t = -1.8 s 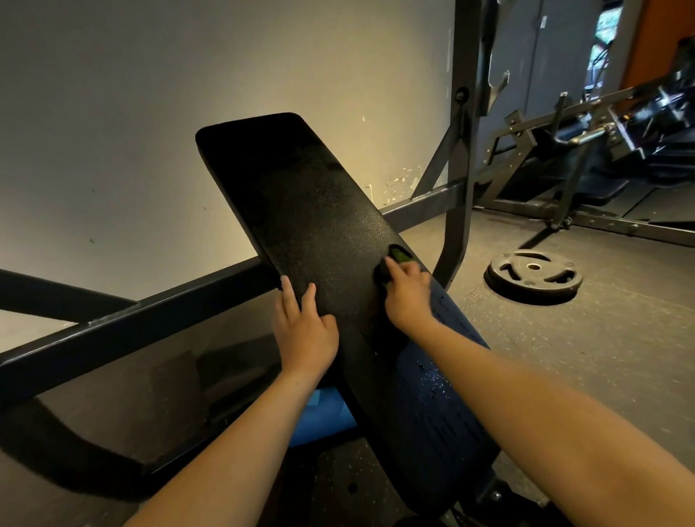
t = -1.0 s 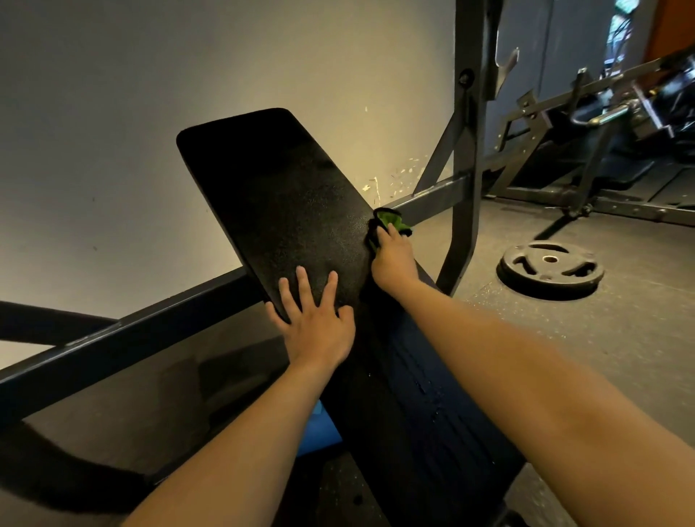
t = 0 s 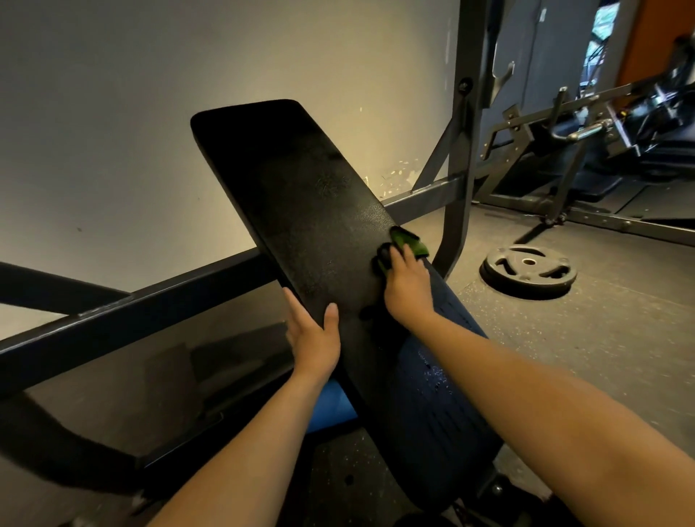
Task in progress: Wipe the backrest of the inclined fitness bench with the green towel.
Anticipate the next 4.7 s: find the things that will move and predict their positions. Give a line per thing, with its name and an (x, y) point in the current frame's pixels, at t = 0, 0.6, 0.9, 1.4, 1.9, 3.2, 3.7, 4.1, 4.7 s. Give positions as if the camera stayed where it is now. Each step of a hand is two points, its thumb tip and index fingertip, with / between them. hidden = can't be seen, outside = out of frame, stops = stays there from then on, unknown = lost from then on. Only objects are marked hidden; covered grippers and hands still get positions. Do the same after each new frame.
green towel with black trim: (403, 247) (303, 294) (285, 272) (291, 300) (282, 274) (302, 318) (329, 350) (333, 356) (360, 364)
left hand: (333, 304)/(284, 287) (331, 318)/(299, 285) (329, 324)/(281, 295) (328, 339)/(275, 315) (333, 346)/(274, 320) (342, 370)/(293, 335) (340, 384)/(311, 345) (345, 395)/(327, 357) (336, 363)/(329, 342)
right hand: (392, 274)/(394, 245) (325, 316)/(303, 305) (287, 296)/(277, 285) (302, 325)/(294, 325) (285, 290)/(268, 252) (312, 337)/(291, 304) (338, 364)/(322, 358) (344, 363)/(327, 355) (379, 358)/(366, 337)

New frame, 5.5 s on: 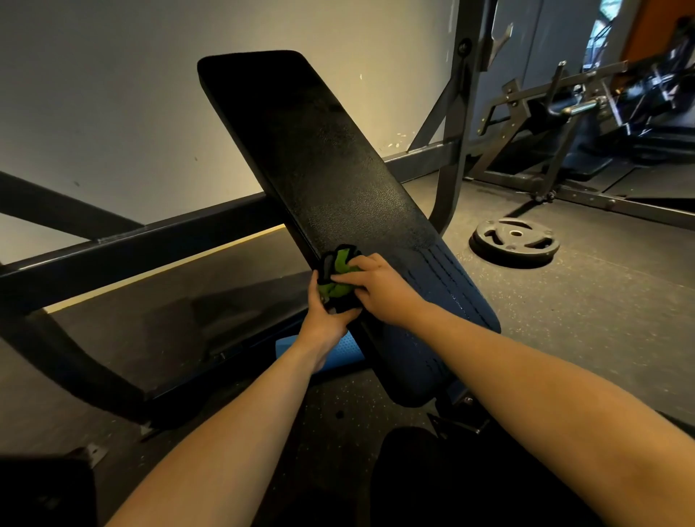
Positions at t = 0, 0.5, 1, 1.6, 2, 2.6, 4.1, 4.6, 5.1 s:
green towel with black trim: (340, 276) (335, 270) (315, 263) (378, 256) (355, 245) (411, 223) (420, 198) (443, 234) (419, 230)
left hand: (362, 309)/(318, 271) (364, 318)/(319, 282) (361, 319)/(306, 295) (366, 316)/(320, 256) (362, 293)/(324, 252) (368, 275)/(355, 234) (389, 252)/(377, 219) (386, 253)/(379, 223) (365, 260)/(359, 218)
right hand: (360, 286)/(336, 273) (350, 284)/(332, 268) (323, 277)/(314, 266) (396, 274)/(377, 252) (358, 269)/(349, 247) (408, 245)/(405, 227) (411, 234)/(410, 204) (433, 267)/(434, 237) (418, 259)/(411, 232)

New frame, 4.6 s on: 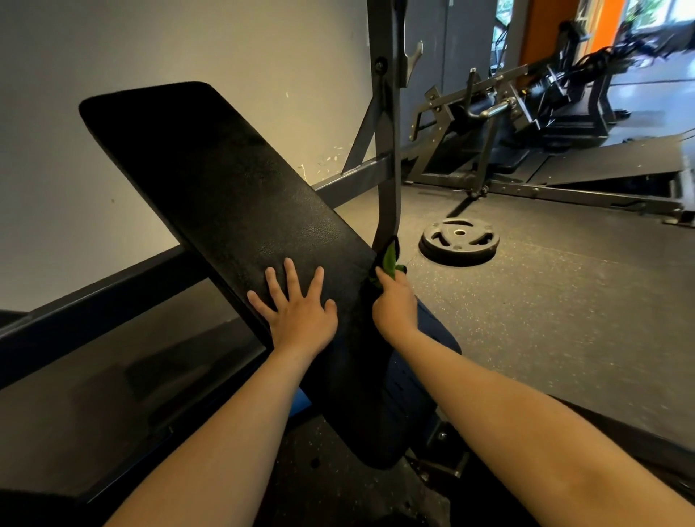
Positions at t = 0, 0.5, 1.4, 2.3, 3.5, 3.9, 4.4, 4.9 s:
green towel with black trim: (389, 263) (363, 264) (350, 273) (404, 264) (325, 313) (300, 294) (270, 367) (268, 430)
left hand: (331, 297)/(319, 264) (309, 310)/(296, 263) (311, 313)/(294, 272) (321, 316)/(305, 287) (329, 365)/(275, 349) (319, 375)/(280, 359) (286, 394)/(279, 379) (227, 418)/(243, 410)
right hand: (383, 300)/(380, 267) (367, 294)/(356, 266) (348, 304)/(340, 271) (401, 293)/(394, 261) (345, 350)/(316, 322) (317, 320)/(293, 290) (301, 387)/(260, 374) (278, 389)/(266, 370)

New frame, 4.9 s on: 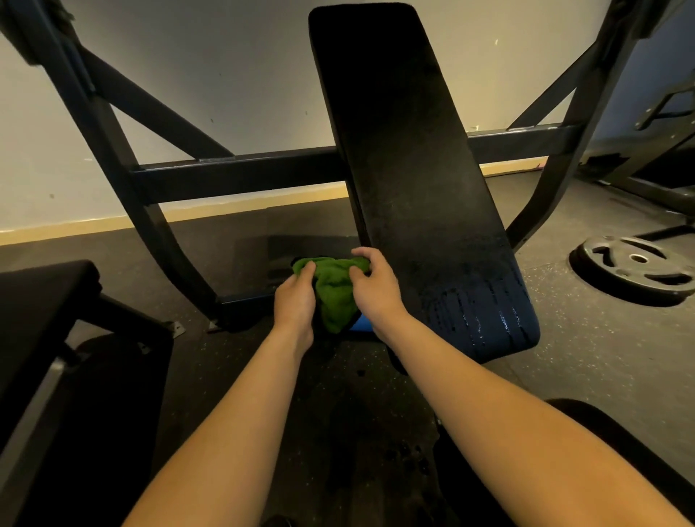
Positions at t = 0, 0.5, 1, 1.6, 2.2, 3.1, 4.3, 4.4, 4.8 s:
green towel with black trim: (335, 288) (323, 290) (342, 282) (383, 265) (385, 245) (390, 261) (419, 290) (429, 292) (410, 264)
left hand: (313, 263)/(325, 266) (316, 276)/(320, 276) (328, 262)/(339, 259) (393, 276)/(392, 274) (390, 251)/(388, 251) (394, 262)/(393, 264) (424, 293)/(411, 269) (419, 292)/(405, 263) (394, 298)/(372, 266)
right hand: (353, 264)/(351, 247) (337, 270)/(333, 260) (337, 264)/(326, 257) (411, 272)/(407, 246) (413, 276)/(409, 251) (431, 294)/(423, 268) (426, 283)/(424, 262) (454, 272)/(445, 257) (409, 283)/(415, 250)

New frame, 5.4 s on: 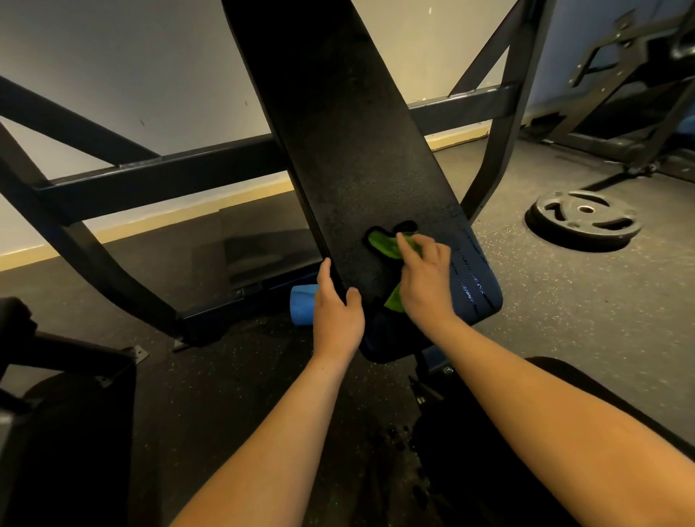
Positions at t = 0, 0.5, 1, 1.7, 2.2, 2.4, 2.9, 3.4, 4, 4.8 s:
green towel with black trim: (391, 255) (403, 251) (368, 227) (456, 227) (429, 222) (438, 219) (424, 243) (385, 251) (411, 257) (407, 299)
left hand: (353, 284)/(325, 254) (381, 283)/(361, 245) (371, 265)/(354, 228) (391, 269)/(384, 228) (390, 268)/(380, 231) (389, 267)/(376, 229) (387, 279)/(365, 239) (373, 288)/(354, 239) (358, 287)/(351, 250) (363, 311)/(354, 269)
right hand: (412, 266)/(404, 237) (423, 261)/(406, 233) (384, 257)/(365, 228) (467, 245)/(465, 217) (452, 243)/(433, 208) (448, 247)/(450, 210) (455, 266)/(433, 234) (406, 271)/(392, 243) (425, 287)/(417, 256) (410, 334)/(415, 292)

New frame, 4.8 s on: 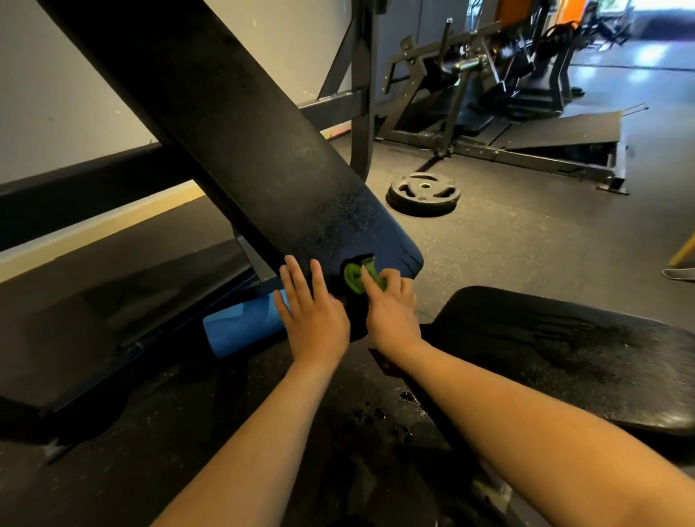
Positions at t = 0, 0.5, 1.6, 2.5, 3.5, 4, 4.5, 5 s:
green towel with black trim: (362, 276) (393, 221) (404, 233) (355, 258) (275, 268) (305, 293) (352, 347) (378, 330)
left hand: (329, 299)/(308, 262) (353, 288)/(340, 253) (353, 288)/(341, 255) (336, 306)/(288, 272) (254, 266)/(245, 243) (311, 305)/(300, 308) (360, 362)/(357, 356) (340, 334)/(336, 299)
right hand: (373, 304)/(366, 267) (396, 244)/(398, 218) (415, 252)/(412, 231) (369, 284)/(369, 251) (352, 302)/(345, 277) (356, 307)/(347, 279) (353, 312)/(355, 288) (396, 330)/(399, 323)

